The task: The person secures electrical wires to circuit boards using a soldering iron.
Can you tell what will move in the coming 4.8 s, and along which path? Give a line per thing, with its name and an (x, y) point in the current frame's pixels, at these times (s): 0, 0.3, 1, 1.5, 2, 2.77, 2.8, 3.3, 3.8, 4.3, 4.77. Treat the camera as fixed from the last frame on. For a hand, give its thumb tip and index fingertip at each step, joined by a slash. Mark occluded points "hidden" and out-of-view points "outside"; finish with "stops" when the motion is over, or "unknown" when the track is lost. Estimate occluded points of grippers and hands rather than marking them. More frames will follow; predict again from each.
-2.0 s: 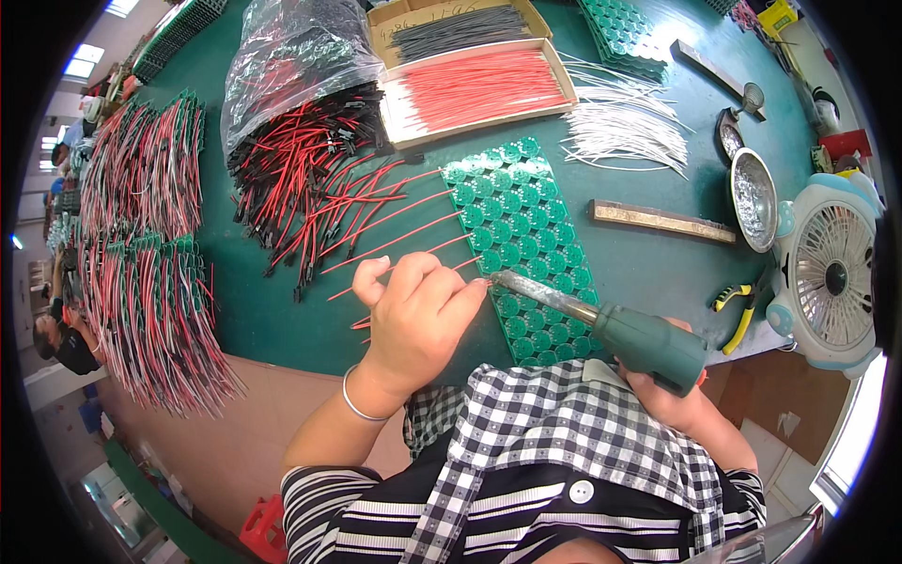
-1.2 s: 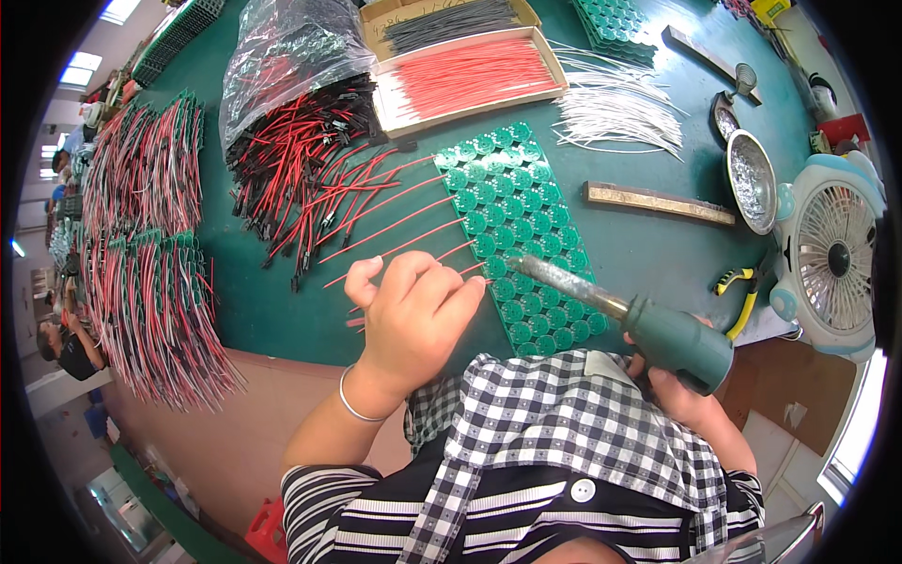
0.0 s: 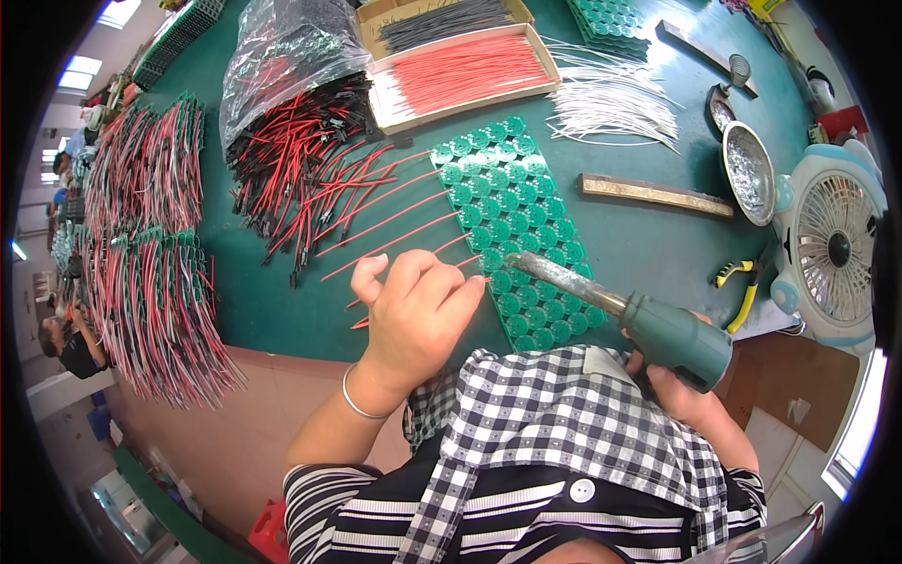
green soldering gun: (651, 323) (656, 341) (633, 347) (671, 326) (733, 259) (736, 258) (737, 259) (679, 254) (646, 358) (657, 363) (652, 355)
small bunch of red wires: (409, 303) (416, 317) (421, 321) (420, 317) hidden hidden hidden hidden hidden hidden hidden
small bunch of red wires: hidden hidden hidden hidden hidden (481, 45) (483, 44) (538, 316) (421, 317) (430, 326) (437, 326)
left hand: (468, 291)/(476, 286) (471, 304)/(479, 301) (473, 304)/(482, 302) (474, 301)/(481, 298) (480, 252)/(486, 247) (492, 47)/(491, 44) (488, 44)/(489, 41) (604, 351)/(622, 336) (465, 324)/(475, 318) (472, 311)/(489, 312) (480, 323)/(502, 318)
right hand: (640, 363)/(632, 352) (647, 373)/(639, 357) (632, 384)/(628, 360) (647, 366)/(638, 345) (724, 292)/(713, 259) (726, 288)/(718, 247) (726, 287)/(718, 247) (628, 291)/(628, 282) (628, 380)/(634, 360) (633, 395)/(634, 351) (639, 386)/(632, 362)

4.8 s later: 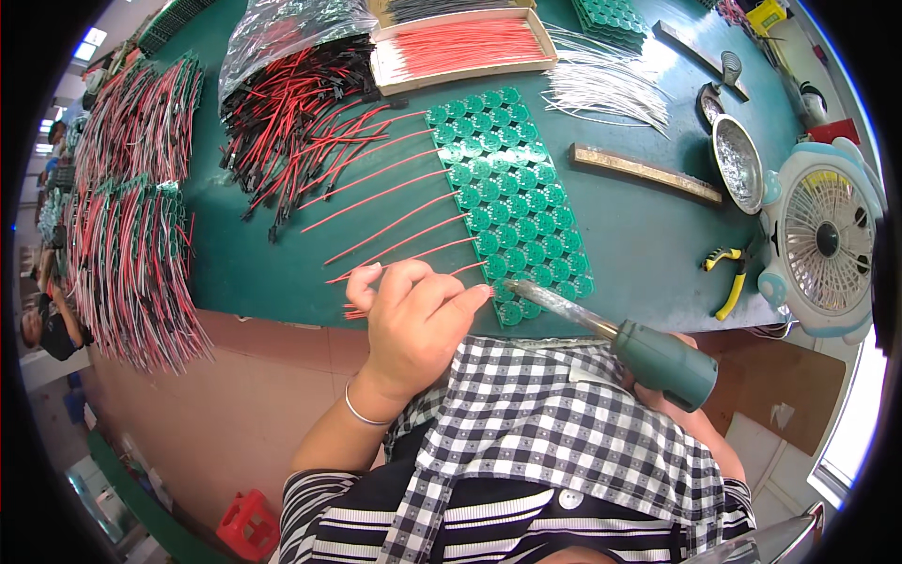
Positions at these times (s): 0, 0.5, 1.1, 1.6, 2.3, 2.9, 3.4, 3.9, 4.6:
green soldering gun: (641, 350) (635, 350) (690, 300) (713, 214) (720, 216) (722, 233) (725, 252) (683, 367) (650, 373)
small bunch of red wires: (411, 302) (414, 305) (434, 288) (426, 288) (424, 294) (424, 298) (411, 296) (422, 309) (424, 316)
left hand: (458, 303)/(481, 296) (463, 304)/(485, 297) (496, 298)/(507, 286) (501, 294)/(505, 289) (491, 302)/(503, 284) (518, 321)/(494, 310) (466, 302)/(473, 295) (469, 323)/(497, 297) (482, 335)/(492, 322)
right hand: (627, 383)/(620, 356) (622, 384)/(620, 368) (675, 339)/(675, 310) (713, 245)/(686, 223) (718, 247)/(695, 217) (718, 261)/(697, 231) (717, 292)/(699, 245) (681, 406)/(660, 364) (642, 407)/(633, 394)

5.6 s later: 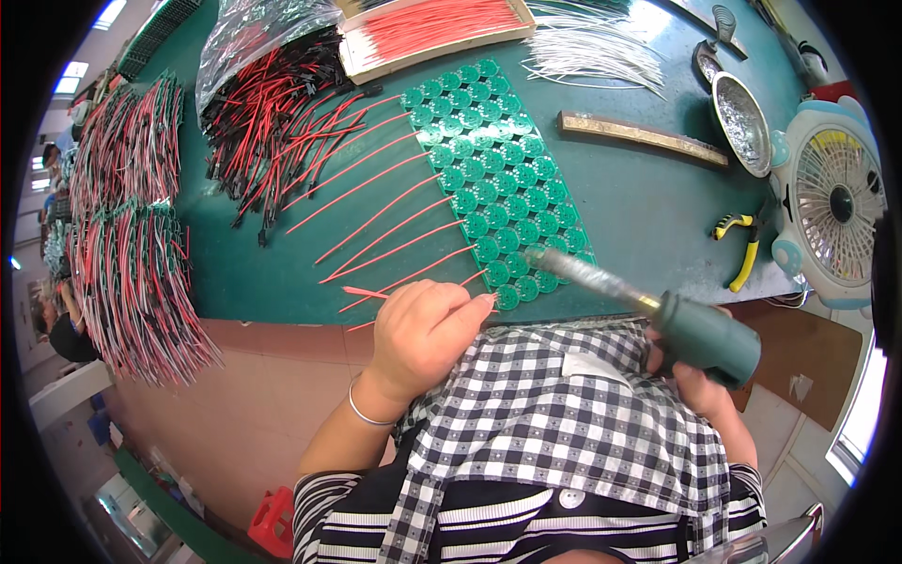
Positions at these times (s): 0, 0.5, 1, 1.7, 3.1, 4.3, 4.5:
green soldering gun: (684, 324) (647, 338) (714, 296) (748, 194) (775, 228) (766, 214) (770, 219)
small bunch of red wires: (414, 302) (414, 301) (416, 300) (372, 299) hidden hidden hidden
bunch of white wires: hidden hidden hidden hidden (582, 28) (566, 6) (577, 6)
left hand: (469, 307)/(484, 300) (463, 310)/(486, 300) (464, 307)/(486, 298) (430, 300)/(445, 277) (579, 27)/(591, 3) (571, 14)/(576, 14) (591, 6)/(591, 7)
right hand: (683, 353)/(663, 323) (643, 374)/(635, 348) (695, 338)/(672, 296) (743, 231)/(729, 191) (764, 263)/(753, 215) (754, 243)/(744, 204) (758, 248)/(750, 207)

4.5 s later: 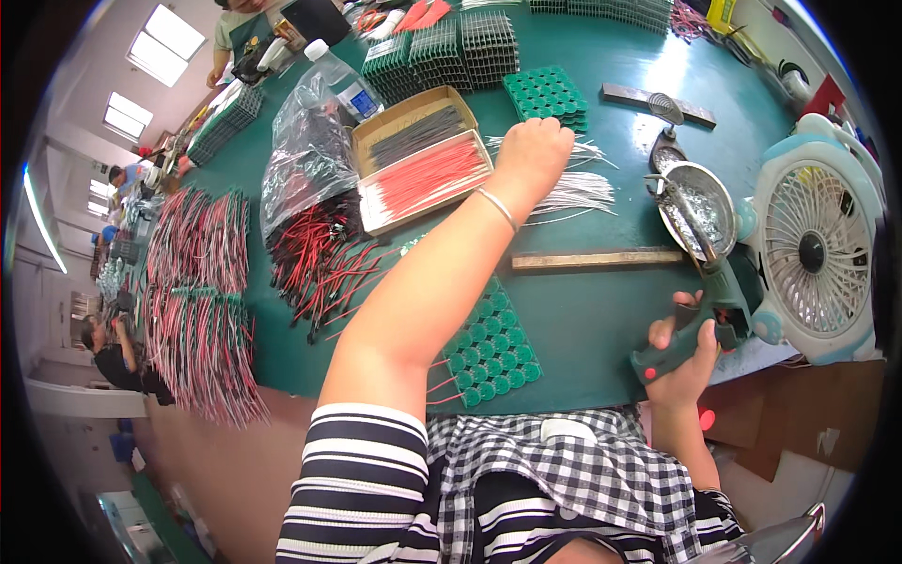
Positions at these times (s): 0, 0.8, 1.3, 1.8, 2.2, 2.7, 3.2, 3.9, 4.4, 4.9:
green soldering gun: (719, 292) (645, 156) (612, 158) (615, 167) (611, 157) (608, 150) (599, 159) (591, 156) (589, 152) (625, 146)
bunch of white wires: (543, 148) (560, 272) (535, 278) hidden hidden hidden hidden hidden hidden (484, 238)
left hand: (553, 146)/(553, 146) (561, 281)/(563, 287) (567, 291)/(568, 292) (582, 296)/(592, 293) (573, 288)/(584, 289) (572, 278)/(580, 279) (575, 284)/(578, 281) (562, 284)/(566, 283) (561, 287)/(562, 284) (535, 280)/(533, 274)
right hand: (708, 321)/(700, 288) (625, 184)/(616, 164) (593, 201)/(587, 174) (604, 212)/(598, 184) (601, 202)/(595, 177) (596, 196)/(591, 169) (589, 206)/(573, 180) (578, 204)/(562, 173) (571, 203)/(558, 173) (605, 192)/(601, 156)

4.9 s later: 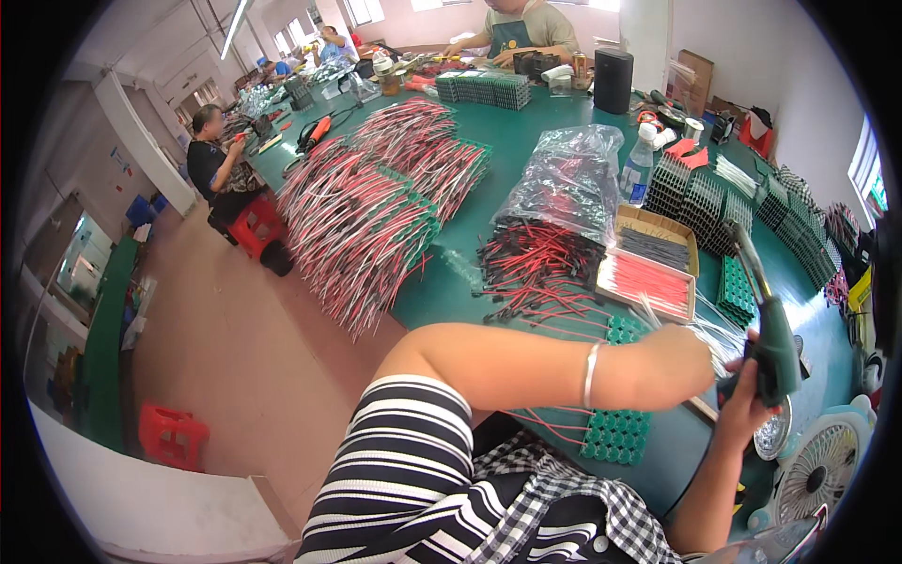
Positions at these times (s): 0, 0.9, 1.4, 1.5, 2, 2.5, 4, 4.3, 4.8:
green soldering gun: (775, 338) (756, 419) (700, 449) (694, 449) (683, 439) (673, 447) (676, 433) (674, 440) (704, 452)
bunch of white wires: (671, 336) (574, 318) (556, 329) (554, 329) (558, 329) (559, 329) (562, 326) (562, 325) (568, 320)
left hand: (680, 384)/(679, 380) (591, 335)/(599, 335) (585, 358)/(591, 355) (585, 357)/(592, 356) (588, 358)/(595, 357) (588, 357)/(595, 355) (592, 352)/(599, 351) (594, 353)/(600, 352) (589, 345)/(599, 345)
right hand: (747, 360)/(759, 336) (751, 445)/(737, 427) (679, 472)/(676, 456) (668, 473)/(669, 453) (663, 458)/(663, 442) (658, 464)/(665, 448) (660, 453)/(658, 446) (664, 458)/(664, 446) (683, 466)/(681, 454)

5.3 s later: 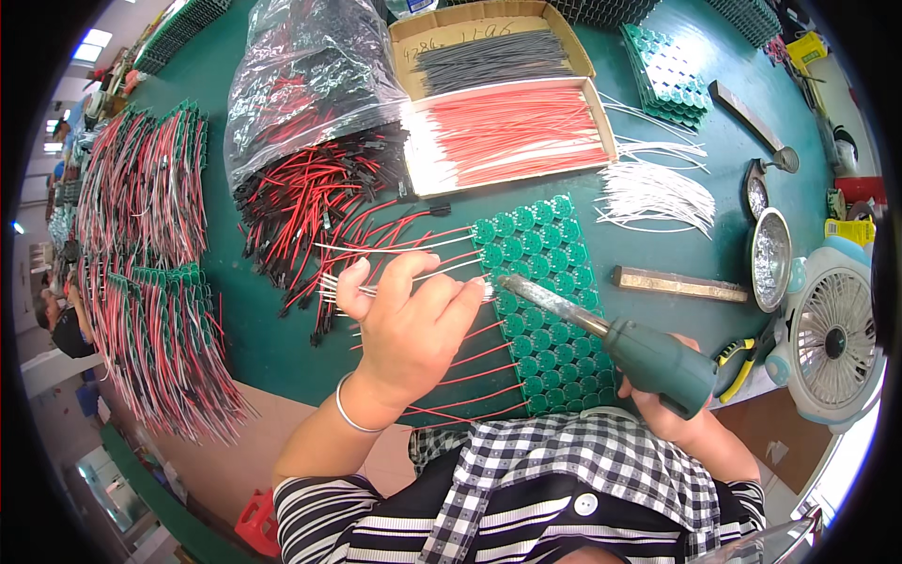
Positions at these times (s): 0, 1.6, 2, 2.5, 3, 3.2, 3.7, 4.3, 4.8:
green soldering gun: (638, 351) (650, 339) (630, 342) (642, 344) (637, 342) (689, 331) (783, 335) (673, 334) (654, 353)
bunch of white wires: (406, 290) (405, 288) (405, 289) (406, 290) (407, 291) (414, 288) (421, 281) (420, 305) (435, 318)
right hand: (629, 382)/(619, 365) (631, 388)/(626, 359) (620, 396)/(616, 369) (625, 394)/(619, 369) (622, 393)/(618, 368) (670, 376)/(661, 339) (764, 353)/(771, 336) (655, 373)/(643, 340) (637, 389)/(630, 371)

